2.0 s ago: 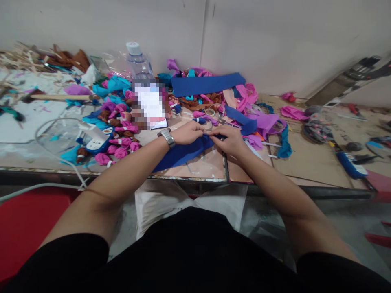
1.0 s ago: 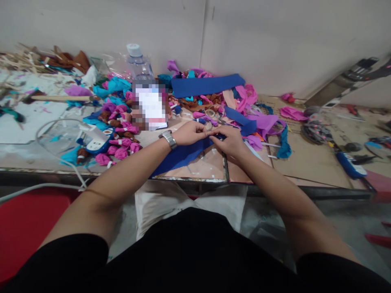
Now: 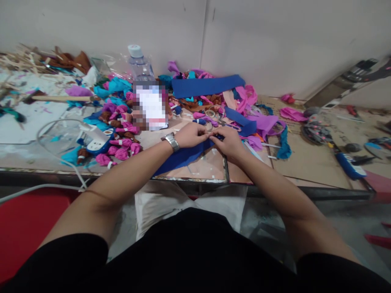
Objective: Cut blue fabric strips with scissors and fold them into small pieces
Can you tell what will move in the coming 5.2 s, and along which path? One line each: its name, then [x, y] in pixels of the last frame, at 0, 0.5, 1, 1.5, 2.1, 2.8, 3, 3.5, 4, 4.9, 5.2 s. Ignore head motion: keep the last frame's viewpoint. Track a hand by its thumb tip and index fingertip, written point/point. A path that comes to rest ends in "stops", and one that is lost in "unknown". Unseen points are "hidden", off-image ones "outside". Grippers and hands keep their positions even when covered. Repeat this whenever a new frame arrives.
dark blue fabric strip: [183, 155] [184, 155] [187, 155] [186, 153] [187, 148] [187, 149] [187, 149] [186, 151] [187, 149] [184, 152] [184, 152]
left hand: [211, 136]/[203, 141] [211, 137]/[206, 141] [211, 138]/[209, 140] [210, 138]/[209, 139] [204, 135]/[202, 140] [204, 136]/[203, 138] [203, 137]/[204, 139] [205, 140]/[203, 141] [204, 136]/[200, 138] [202, 140]/[204, 142] [203, 142]/[203, 142]
right hand: [210, 138]/[209, 138] [211, 138]/[210, 139] [211, 138]/[212, 141] [212, 137]/[213, 140] [214, 135]/[215, 138] [213, 137]/[214, 139] [213, 137]/[214, 140] [213, 139]/[213, 141] [219, 131]/[212, 129] [209, 139]/[205, 140] [210, 139]/[205, 140]

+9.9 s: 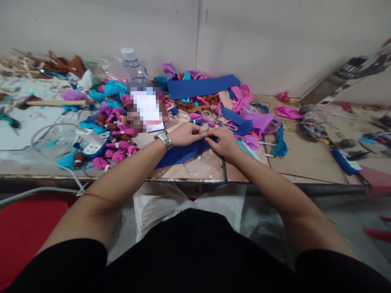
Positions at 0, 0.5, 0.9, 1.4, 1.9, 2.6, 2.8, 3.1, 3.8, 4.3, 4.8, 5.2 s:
left hand: [207, 137]/[199, 141] [207, 136]/[201, 140] [207, 135]/[201, 139] [207, 136]/[201, 139] [208, 136]/[203, 140] [208, 137]/[204, 139] [208, 138]/[205, 140] [207, 139]/[204, 140] [206, 138]/[202, 141] [205, 140]/[197, 142] [201, 141]/[201, 142] [200, 140]/[201, 143]

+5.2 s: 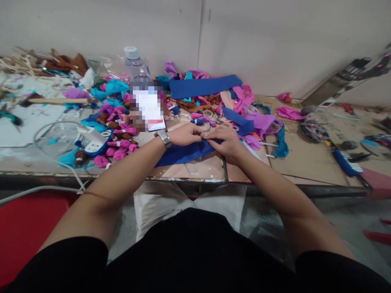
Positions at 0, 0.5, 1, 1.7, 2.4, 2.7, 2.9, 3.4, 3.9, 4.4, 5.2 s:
dark blue fabric strip: [184, 152] [184, 152] [186, 152] [188, 151] [188, 151] [188, 151] [188, 151] [191, 152] stops
left hand: [202, 140]/[202, 143] [207, 137]/[200, 141] [209, 136]/[203, 140] [211, 134]/[204, 138] [209, 135]/[204, 138] [209, 135]/[204, 139] [208, 135]/[203, 140] [209, 136]/[207, 139] stops
right hand: [206, 139]/[204, 141] [208, 139]/[206, 139] [208, 137]/[206, 137] [209, 136]/[208, 136] [209, 136]/[209, 136] stops

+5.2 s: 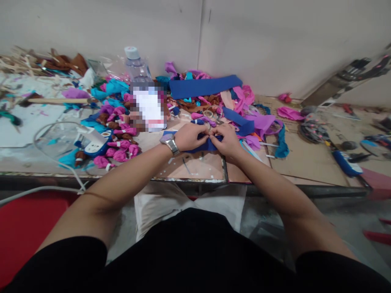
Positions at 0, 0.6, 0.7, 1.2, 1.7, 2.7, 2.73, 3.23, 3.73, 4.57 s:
dark blue fabric strip: [192, 151] [192, 150] [192, 150] [194, 143] [194, 142] [190, 150] [190, 150] [188, 152] stops
left hand: [207, 138]/[207, 137] [207, 136]/[206, 136] [206, 136]/[206, 135] [199, 129]/[203, 128] [199, 128]/[203, 126] [207, 138]/[204, 140] [206, 138]/[204, 140] [206, 139]/[201, 143] [206, 141]/[197, 144] [201, 140]/[202, 143]
right hand: [211, 137]/[211, 138] [211, 136]/[211, 136] [211, 135]/[211, 136] [214, 132]/[214, 133] [215, 130]/[216, 131] [209, 136]/[210, 138] [209, 136]/[210, 138] [208, 136]/[210, 137] [208, 137]/[208, 139] [208, 139]/[206, 138]

